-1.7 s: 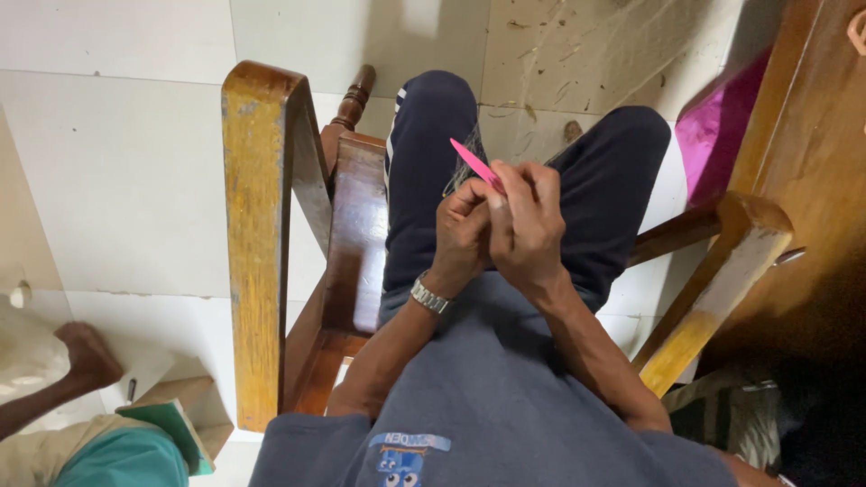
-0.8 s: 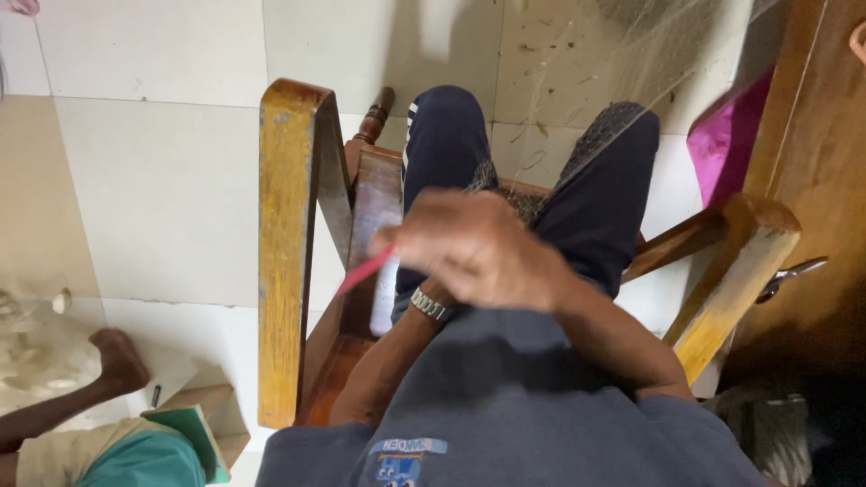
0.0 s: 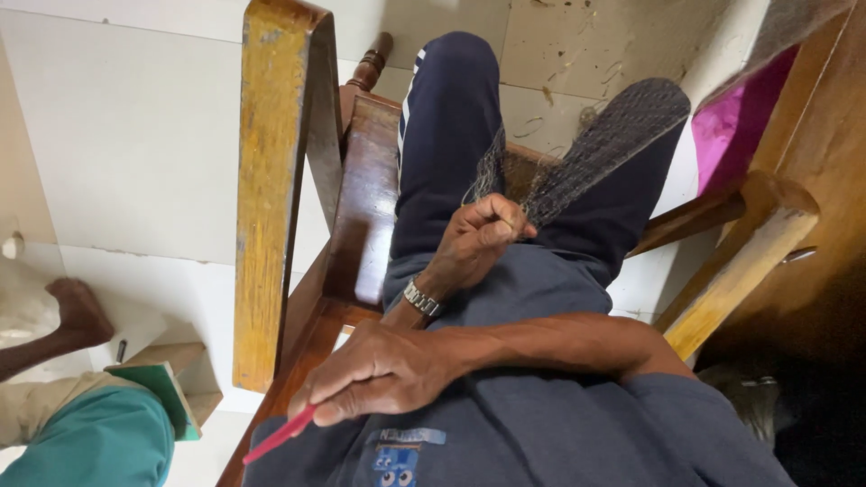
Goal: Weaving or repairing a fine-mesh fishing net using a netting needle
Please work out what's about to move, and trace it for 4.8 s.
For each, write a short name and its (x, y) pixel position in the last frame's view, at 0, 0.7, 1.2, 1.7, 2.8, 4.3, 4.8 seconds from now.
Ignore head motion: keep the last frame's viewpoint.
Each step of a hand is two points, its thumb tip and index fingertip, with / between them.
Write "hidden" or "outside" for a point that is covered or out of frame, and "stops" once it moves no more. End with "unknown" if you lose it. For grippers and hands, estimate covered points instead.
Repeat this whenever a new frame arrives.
pink netting needle: (298, 425) (263, 334) (607, 137) (599, 174) (521, 182) (251, 292) (223, 315)
fine-mesh fishing net: (609, 135) (608, 134) (616, 107) (614, 117) (626, 121) (623, 121) (635, 115)
left hand: (507, 230)/(507, 232) (512, 222)/(516, 220) (509, 191)/(514, 202) (504, 189)/(513, 198) (517, 198)/(522, 207) (523, 215)/(517, 206) (520, 213)/(507, 206)
right hand: (324, 424)/(289, 417) (289, 339)/(262, 335) (593, 128)/(573, 147) (613, 165)/(580, 169) (542, 192)/(542, 164) (311, 288)/(287, 284) (288, 288)/(269, 283)

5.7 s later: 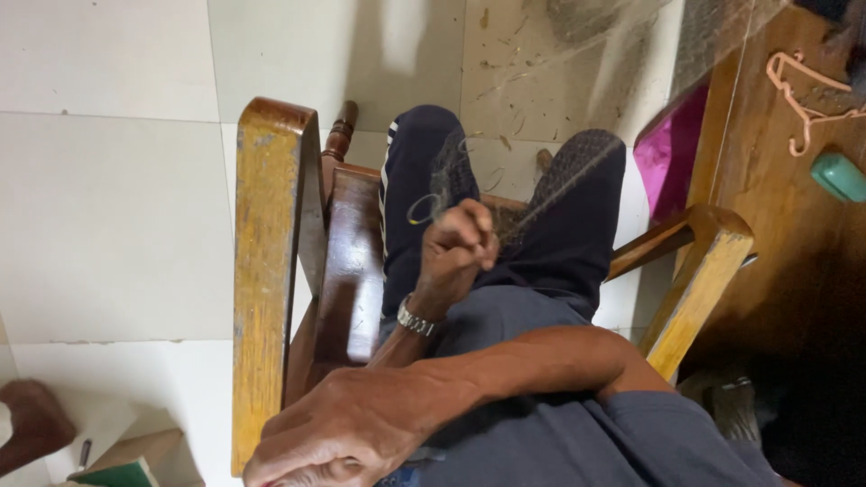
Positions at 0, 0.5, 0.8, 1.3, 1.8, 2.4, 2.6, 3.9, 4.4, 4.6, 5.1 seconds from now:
pink netting needle: (336, 417) (354, 416) (358, 457) outside outside outside outside outside (535, 221) (546, 228) (502, 233)
fine-mesh fishing net: (568, 142) (600, 166) (591, 157) (557, 105) (529, 136) (531, 148) (529, 149) (539, 154) (530, 151) (534, 152) (544, 148)
left hand: (480, 251)/(470, 245) (535, 236)/(544, 240) (510, 219)/(509, 225) (468, 201)/(471, 203) (465, 225)/(463, 234) (470, 226)/(461, 232) (464, 232)/(454, 233) (464, 277)/(459, 275) (466, 270)/(463, 267) (468, 268)/(466, 267) (489, 274)/(481, 269)
right hand: outside/(256, 485) (379, 404)/(359, 403) (383, 432)/(366, 439) (376, 477)/(364, 480) outside outside/(322, 486) outside outside/(304, 476) (560, 209)/(544, 222) (564, 216)/(555, 231) (517, 231)/(521, 232)

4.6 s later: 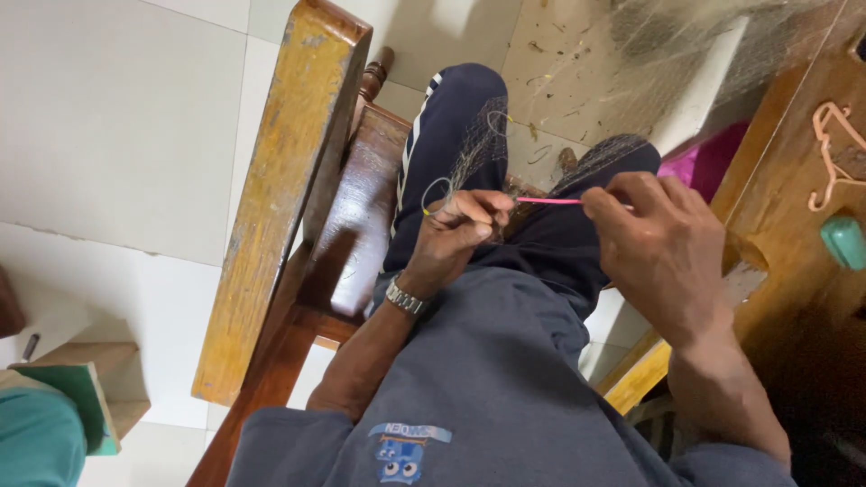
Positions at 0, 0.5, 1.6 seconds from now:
pink netting needle: (582, 203) (532, 201) (375, 211)
fine-mesh fishing net: (589, 122) (598, 122) (609, 163)
left hand: (488, 229)/(486, 227) (505, 242)/(498, 234) (494, 228)/(494, 224)
right hand: (603, 195)/(591, 207) (549, 202)/(550, 204) (411, 209)/(396, 205)

